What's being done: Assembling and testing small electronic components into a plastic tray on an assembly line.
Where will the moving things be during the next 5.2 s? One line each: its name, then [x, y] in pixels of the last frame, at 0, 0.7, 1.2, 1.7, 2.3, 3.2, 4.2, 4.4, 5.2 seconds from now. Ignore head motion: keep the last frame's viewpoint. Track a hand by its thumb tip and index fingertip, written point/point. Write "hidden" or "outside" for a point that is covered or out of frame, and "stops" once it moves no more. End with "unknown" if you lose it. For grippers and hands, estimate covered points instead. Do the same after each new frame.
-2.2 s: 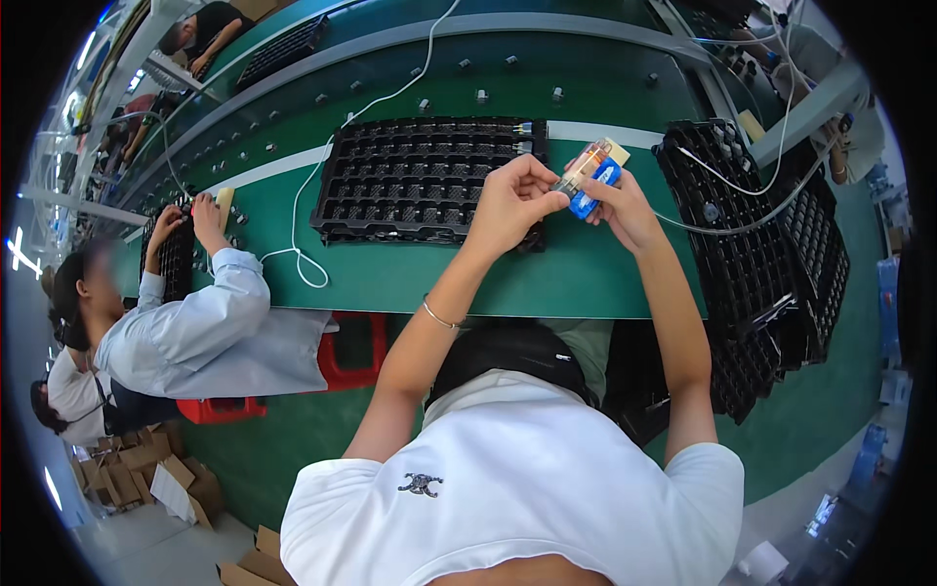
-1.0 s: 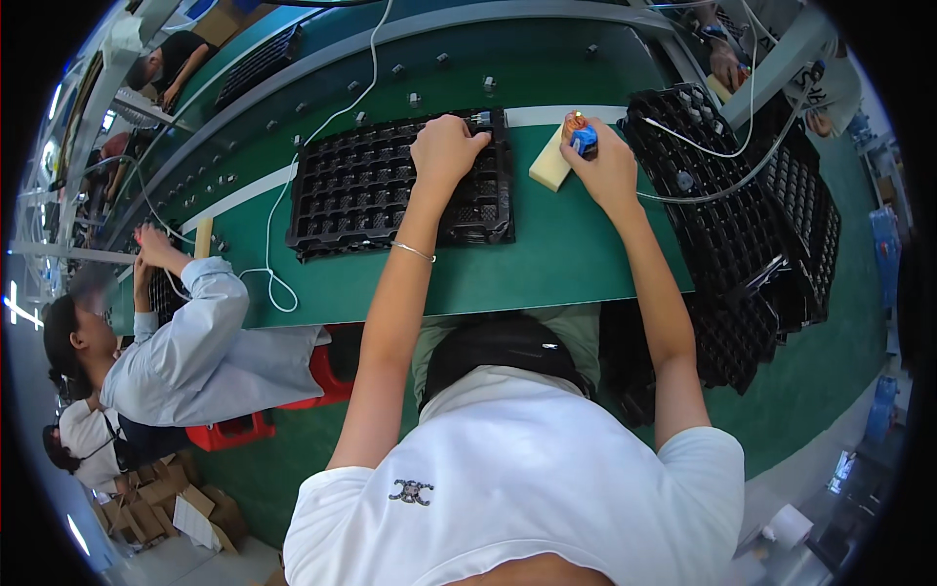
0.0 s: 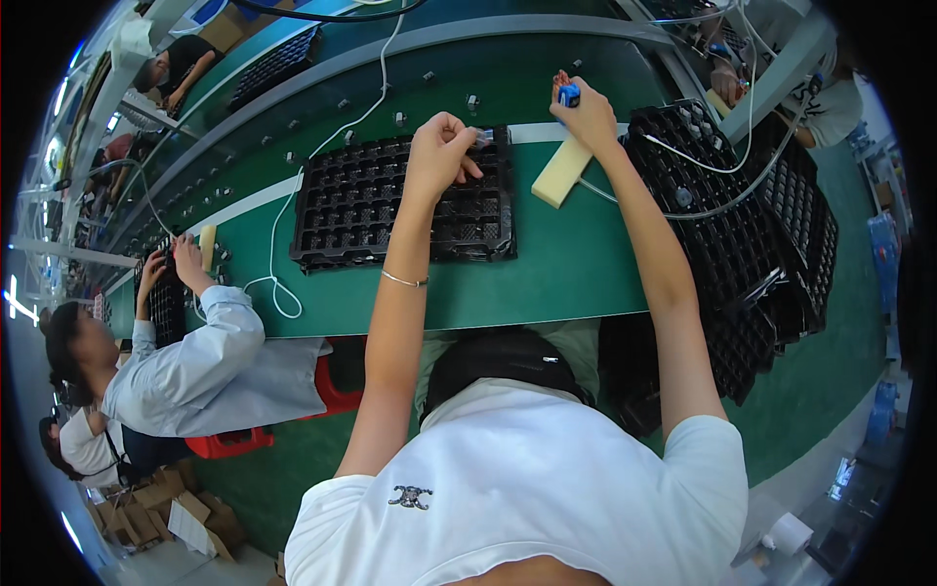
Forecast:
blue and orange handheld tester: [567, 92] [559, 121] [567, 158] [584, 150] [581, 150] [555, 80] [556, 160] [588, 153] [582, 153]
empty black plastic tray: [404, 198] [404, 198] [404, 198] [404, 198] [404, 198] [404, 198] [404, 198] [404, 198] [291, 227]
small metal electronic component: [483, 138] [507, 145] [540, 167] hidden hidden hidden [512, 119] stops
small metal electronic component: [484, 137] [484, 137] [484, 137] [481, 133] [479, 128] [484, 128] [533, 166] [561, 158] hidden
left hand: [475, 132]/[467, 141] [511, 148]/[502, 124] [547, 171]/[533, 136] [493, 129]/[460, 137] [486, 130]/[464, 136] [483, 123]/[473, 128] [540, 175]/[522, 166] [498, 229]/[475, 178] [289, 369]/[257, 325]
right hand: [556, 106]/[569, 92] [545, 117]/[540, 110] [563, 149]/[549, 143] [564, 156]/[584, 137] [562, 155]/[583, 138] [544, 92]/[559, 82] [550, 156]/[538, 150] [580, 149]/[572, 149] [564, 157]/[581, 143]

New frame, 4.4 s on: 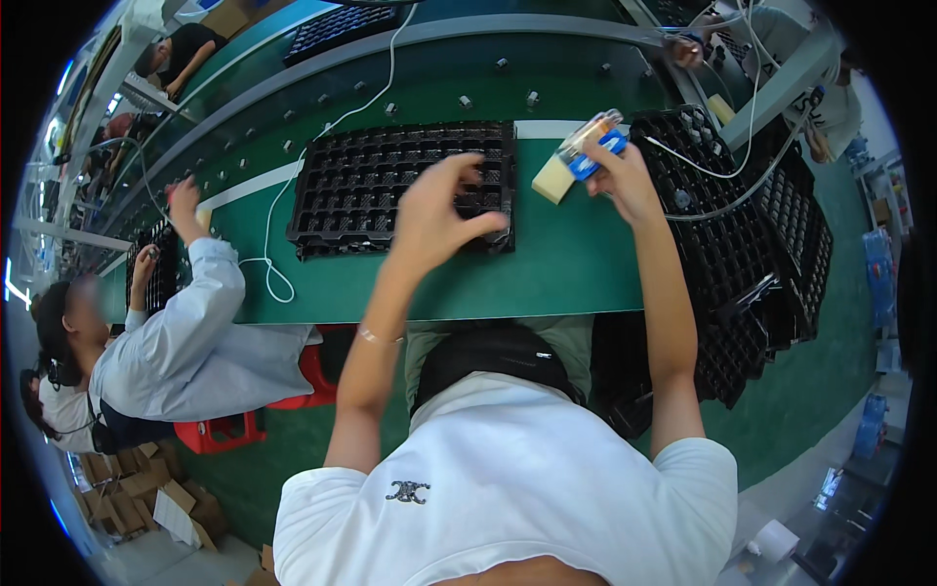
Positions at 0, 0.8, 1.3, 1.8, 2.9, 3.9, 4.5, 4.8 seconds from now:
blue and orange handheld tester: [594, 145] [584, 148] [566, 76] [566, 72] hidden [594, 235] stops
empty black plastic tray: [403, 186] [294, 204] [287, 301] [279, 258] [673, 291] [669, 423] [649, 401] [649, 401]
left hand: [500, 219]/[479, 167] [282, 346]/[252, 300] [264, 455]/[212, 385] [269, 434]/[220, 350] [636, 409]/[702, 413] [560, 329]/[589, 302] [559, 121]/[559, 97] [497, 10]/[472, 0]
right hand: [584, 145]/[576, 146] [567, 154]/[584, 141] [554, 86]/[569, 77] [553, 81]/[568, 74] [765, 445]/[755, 388] [653, 448]/[646, 450] [573, 425]/[572, 427] [555, 407]/[559, 406]

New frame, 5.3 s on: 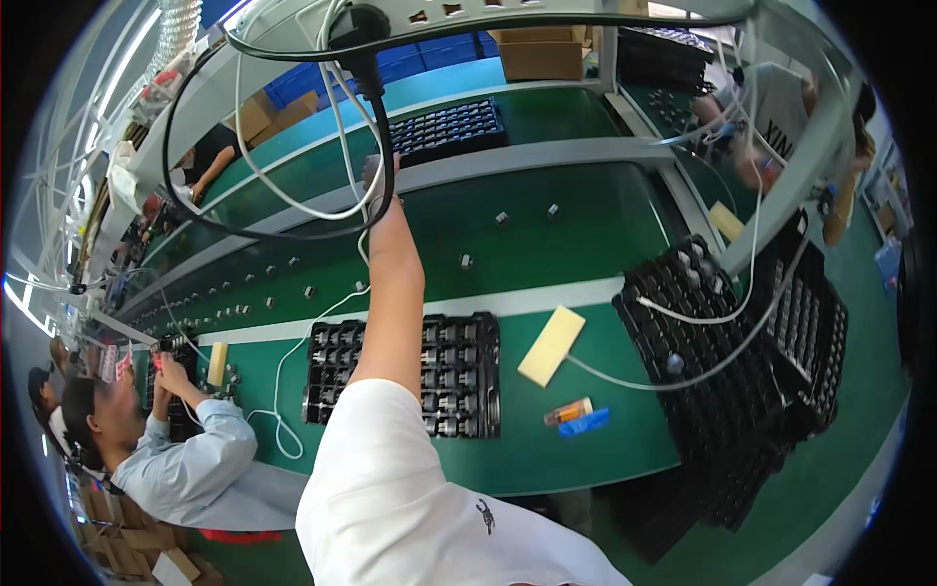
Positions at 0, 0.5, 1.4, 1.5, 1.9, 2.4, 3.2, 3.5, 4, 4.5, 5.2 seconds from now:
black plastic tray full of components: [444, 132] [419, 131] [451, 134] [461, 139] [459, 160] [454, 180] [528, 278] [481, 440] [365, 427] [357, 422] [357, 422]
white cable: [318, 319] [318, 319] [318, 319] [318, 319] [318, 319] [318, 319] [318, 319] [318, 319] [318, 319] [318, 319] [299, 323]
left hand: [391, 154]/[366, 157] [356, 149]/[340, 161] [408, 153]/[408, 150] [408, 149]/[409, 147] [399, 181]/[404, 179] [391, 197]/[394, 195] [419, 350]/[423, 324] [394, 481]/[385, 437] [306, 438]/[301, 407] [283, 376]/[278, 359] [303, 325]/[304, 321]
right hand: [589, 535]/[595, 528] [583, 503]/[588, 497] [594, 545]/[598, 539] [599, 552]/[602, 545] [580, 242]/[578, 213] [539, 135]/[543, 154] [703, 231]/[691, 226] [692, 400]/[686, 373] [498, 416]/[501, 401] [481, 436]/[503, 407] [441, 435]/[403, 409]

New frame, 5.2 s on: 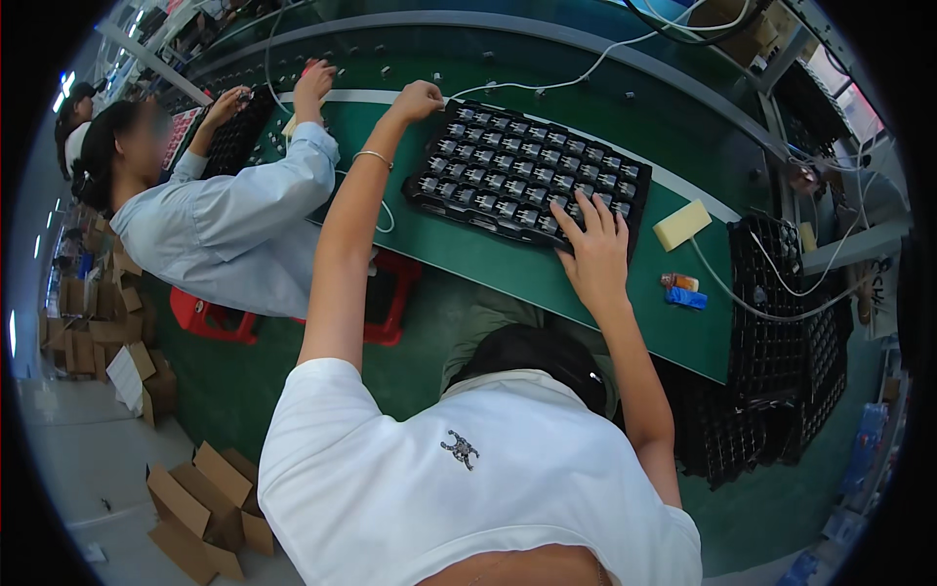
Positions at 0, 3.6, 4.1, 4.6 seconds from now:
white cable: [444, 100] [423, 123] stops
right hand: [565, 251]/[555, 205] outside unknown

